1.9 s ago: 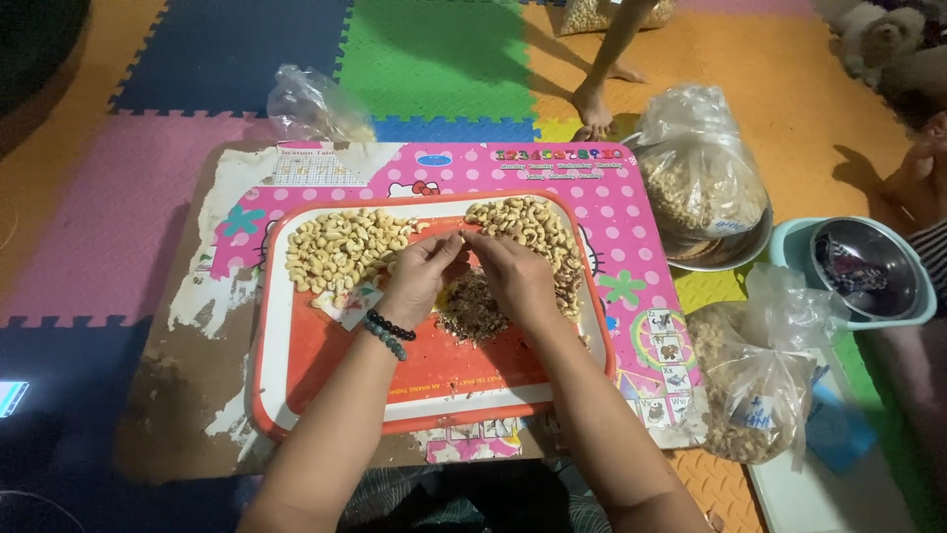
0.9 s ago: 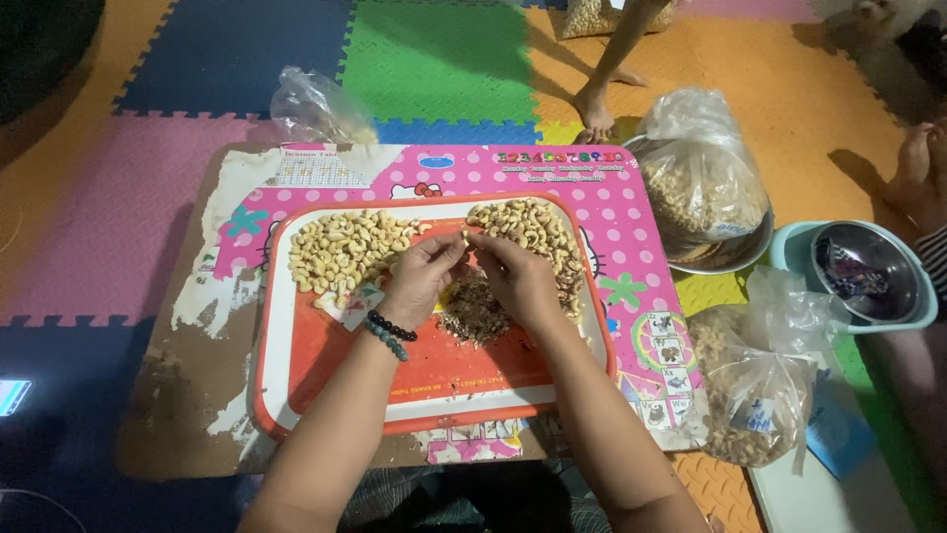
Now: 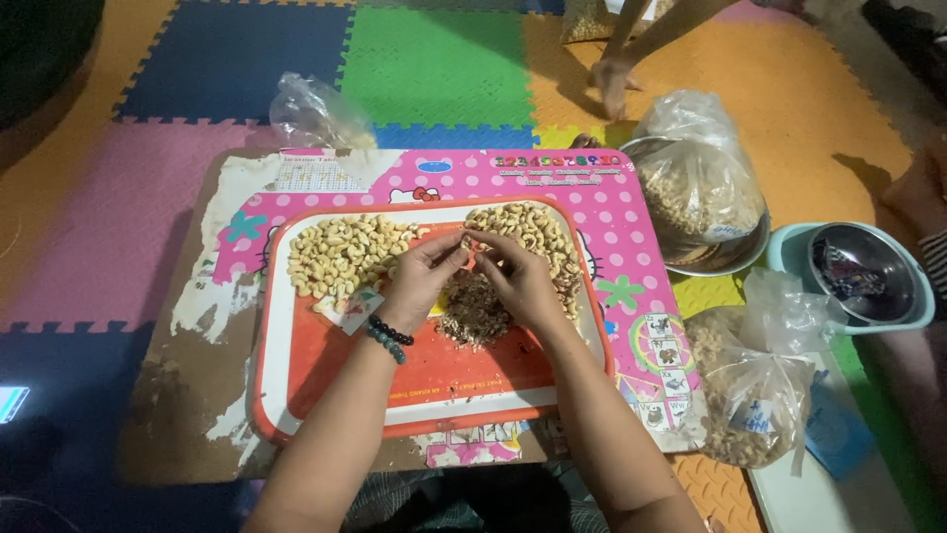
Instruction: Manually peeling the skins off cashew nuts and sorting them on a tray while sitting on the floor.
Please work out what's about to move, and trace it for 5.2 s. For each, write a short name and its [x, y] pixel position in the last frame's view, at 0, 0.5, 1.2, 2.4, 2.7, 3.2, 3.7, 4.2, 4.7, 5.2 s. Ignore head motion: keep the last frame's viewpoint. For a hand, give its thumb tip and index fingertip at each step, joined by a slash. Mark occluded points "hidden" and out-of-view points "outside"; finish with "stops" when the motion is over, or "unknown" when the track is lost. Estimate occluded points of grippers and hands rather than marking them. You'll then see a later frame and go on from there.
cashew nut: [465, 241] [467, 245] [465, 247] [468, 249] [416, 229] hidden hidden hidden hidden hidden
cashew nut: hidden hidden hidden hidden hidden hidden [477, 252] [464, 241] stops
left hand: [466, 248]/[464, 233] [465, 251]/[464, 245] [468, 254]/[464, 248] [473, 258]/[464, 243] [423, 237]/[417, 222] [467, 264]/[469, 247] [469, 258]/[470, 245] [457, 248]/[460, 235] stops
right hand: [477, 257]/[469, 232] [480, 258]/[474, 236] [482, 259]/[471, 240] [486, 256]/[477, 240] [527, 240]/[530, 212] [505, 260]/[501, 227] [479, 255]/[493, 212] [473, 259]/[467, 236] [474, 259]/[469, 241] [476, 261]/[469, 244]

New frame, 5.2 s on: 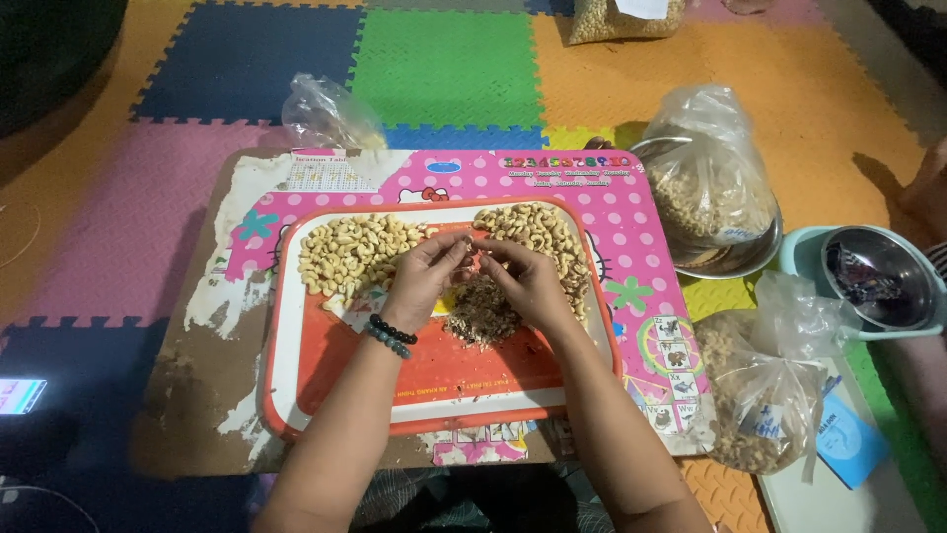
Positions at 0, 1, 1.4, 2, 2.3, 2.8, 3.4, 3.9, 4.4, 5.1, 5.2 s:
cashew nut: [469, 241] [465, 245] [465, 244] [463, 246] [460, 247] [466, 242] [489, 254] [477, 247] [485, 248] [477, 251] [469, 246]
left hand: [463, 244]/[467, 236] [464, 238]/[462, 246] [465, 237]/[462, 245] [462, 240]/[465, 238] [457, 235]/[461, 239] [470, 244]/[469, 238] [489, 261]/[482, 252] [476, 251]/[477, 243] [477, 255]/[481, 243] [474, 251]/[480, 239] [468, 246]/[474, 234]
right hand: [483, 261]/[477, 244] [480, 266]/[473, 248] [478, 265]/[472, 248] [483, 262]/[475, 245] [479, 264]/[471, 247] [483, 261]/[476, 243] [487, 256]/[503, 213] [491, 250]/[511, 206] [485, 258]/[505, 207] [499, 245]/[513, 203] [504, 240]/[506, 211]

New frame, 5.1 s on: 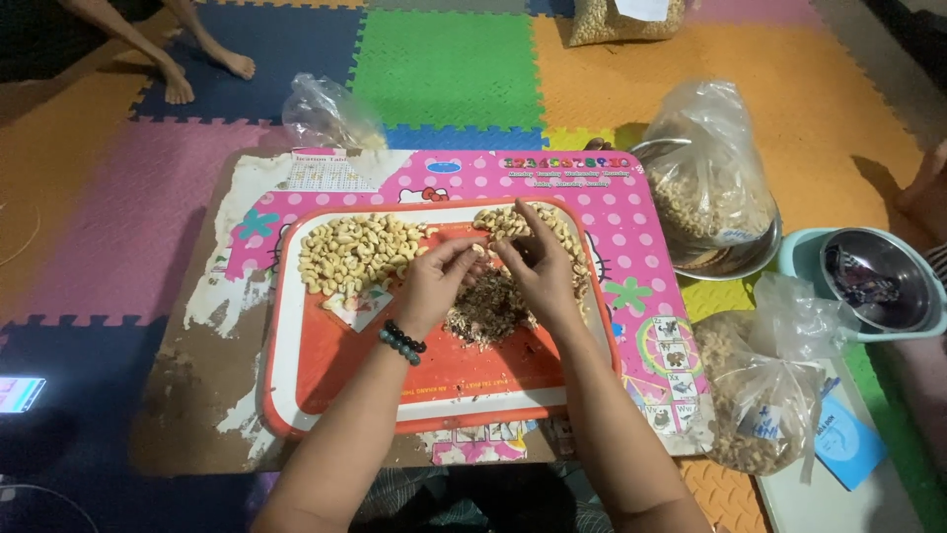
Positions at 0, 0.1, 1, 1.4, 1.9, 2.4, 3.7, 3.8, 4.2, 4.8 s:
cashew nut: [478, 249] [470, 244] [474, 240] [474, 242] [470, 241] [405, 219] hidden hidden hidden hidden
left hand: [475, 249]/[481, 237] [469, 243]/[475, 232] [470, 246]/[467, 239] [466, 242]/[466, 241] [465, 236]/[464, 237] [411, 220]/[399, 208] [480, 253]/[479, 239] [477, 252]/[474, 237] [476, 252]/[472, 229] [480, 250]/[478, 234]
right hand: [500, 243]/[514, 201] [505, 238]/[507, 209] [487, 258]/[479, 239] [495, 247]/[486, 232] [486, 252]/[479, 232] [522, 241]/[530, 209] [504, 245]/[511, 209] [512, 242]/[513, 213] [490, 258]/[484, 235] [491, 257]/[482, 246]

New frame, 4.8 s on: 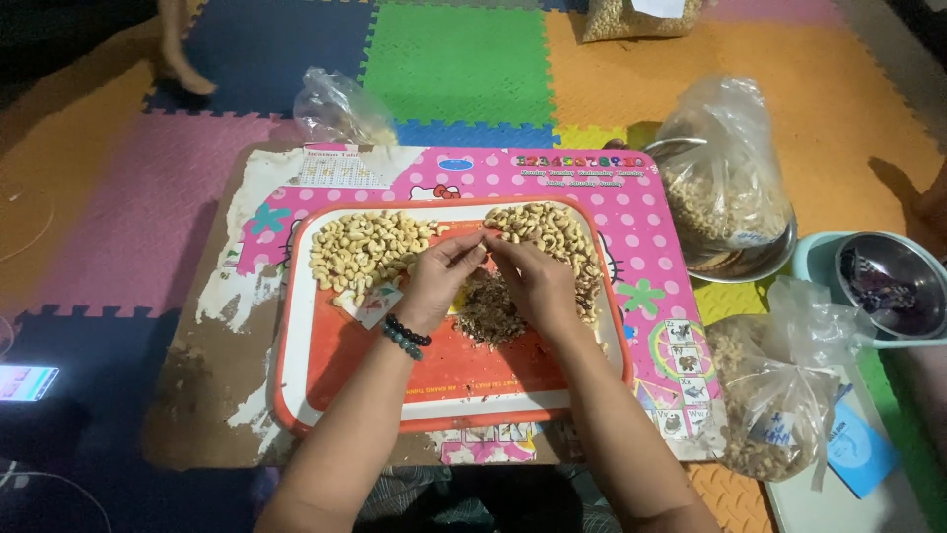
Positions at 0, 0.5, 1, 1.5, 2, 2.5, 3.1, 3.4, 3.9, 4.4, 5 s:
left hand: [488, 248]/[486, 233] [478, 241]/[482, 234] [483, 245]/[483, 233] [491, 257]/[486, 243] [493, 259]/[484, 240] [496, 261]/[486, 244] [491, 259]/[484, 243] [473, 252]/[469, 236] [470, 265]/[474, 247] [470, 261]/[471, 243] [473, 252]/[478, 245]
right hand: [498, 256]/[489, 244] [494, 254]/[490, 232] [504, 250]/[492, 236] [495, 258]/[491, 241] [500, 257]/[495, 235] [502, 257]/[492, 245] [497, 256]/[492, 242] [533, 240]/[532, 220] [521, 260]/[520, 235] [505, 260]/[502, 230] [508, 253]/[501, 229]

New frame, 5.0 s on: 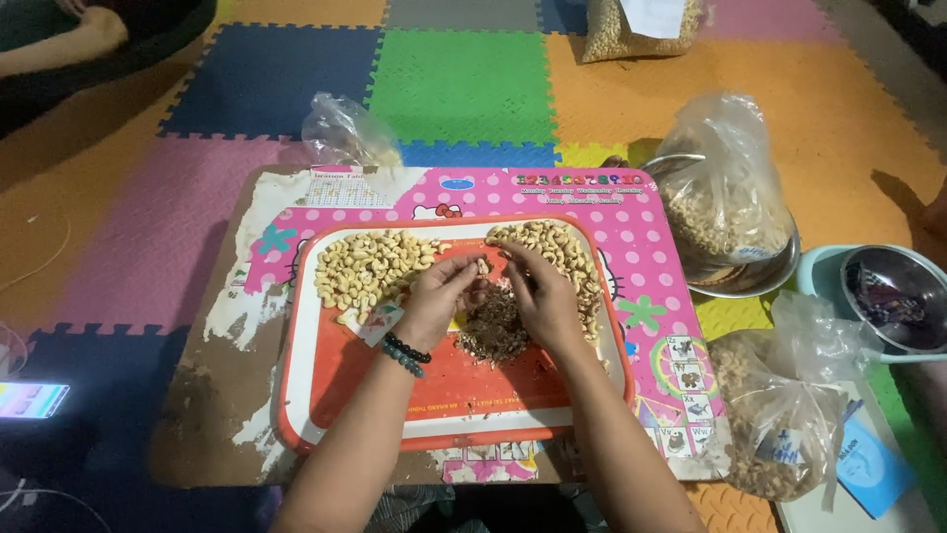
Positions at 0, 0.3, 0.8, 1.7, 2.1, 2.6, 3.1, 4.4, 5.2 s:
cashew nut: [482, 266] [483, 269] [483, 265] [478, 263] [481, 266] [444, 251] hidden hidden hidden
left hand: [475, 267]/[479, 261] [475, 267]/[479, 261] [481, 272]/[481, 265] [485, 270]/[478, 259] [488, 273]/[478, 259] [448, 258]/[442, 239] [464, 270]/[471, 250] [473, 260]/[475, 250] [467, 258]/[470, 253]
right hand: [509, 268]/[502, 245] [495, 285]/[486, 257] [498, 282]/[490, 265] [505, 279]/[495, 256] [503, 275]/[495, 254] [525, 262]/[532, 233] [503, 267]/[516, 233] [507, 261]/[505, 233] [483, 286]/[478, 267]

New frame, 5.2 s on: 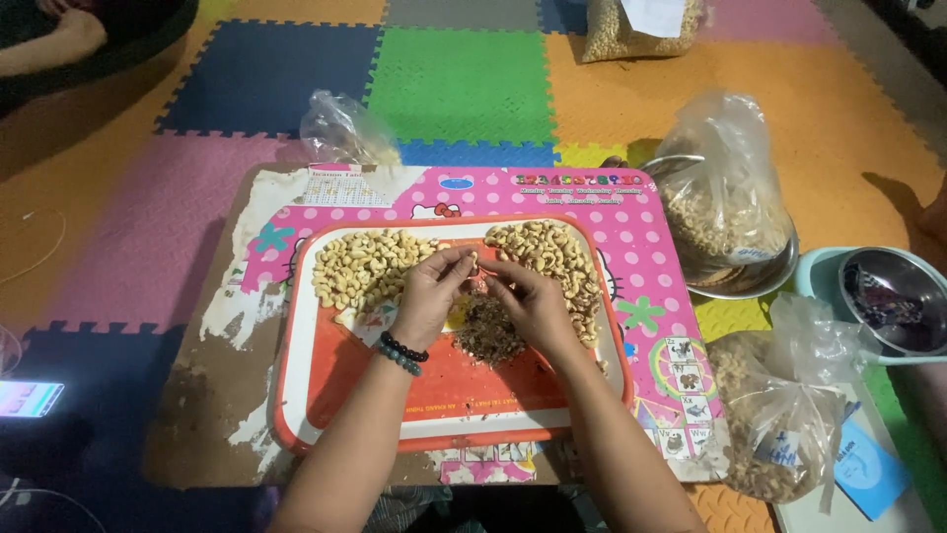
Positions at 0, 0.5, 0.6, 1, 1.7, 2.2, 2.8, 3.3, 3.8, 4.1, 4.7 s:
left hand: [468, 255]/[471, 250] [471, 255]/[475, 246] [471, 256]/[474, 247] [475, 260]/[474, 254] [465, 255]/[470, 248] [477, 261]/[477, 252] stops
right hand: [484, 283]/[479, 263] [487, 281]/[481, 263] [487, 281]/[481, 264] [484, 280]/[479, 267] [501, 268]/[494, 252] [491, 272]/[487, 249] [487, 275]/[487, 252] [497, 267]/[487, 253] [486, 280]/[485, 256] stops

